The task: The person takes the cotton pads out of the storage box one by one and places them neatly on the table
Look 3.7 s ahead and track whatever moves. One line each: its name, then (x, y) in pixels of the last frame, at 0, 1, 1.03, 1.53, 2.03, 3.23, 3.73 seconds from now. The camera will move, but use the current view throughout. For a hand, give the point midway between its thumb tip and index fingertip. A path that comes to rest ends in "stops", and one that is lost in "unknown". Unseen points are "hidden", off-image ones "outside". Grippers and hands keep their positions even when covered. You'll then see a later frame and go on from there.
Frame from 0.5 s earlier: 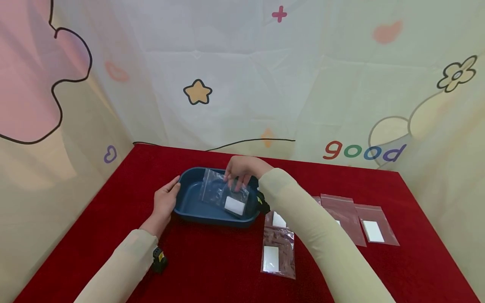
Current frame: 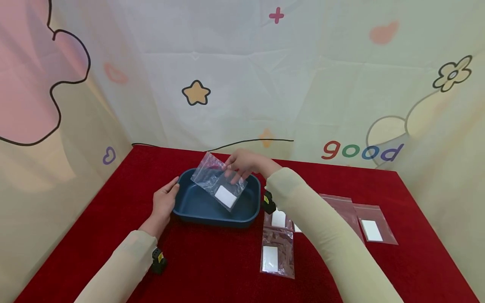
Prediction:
clear zip bag with white cotton pad: (219, 181) (244, 191) (246, 192) (273, 218) (304, 242) (319, 267) (318, 267)
right hand: (229, 169) (259, 182) (260, 183) (282, 209) (312, 232) (326, 255) (334, 254)

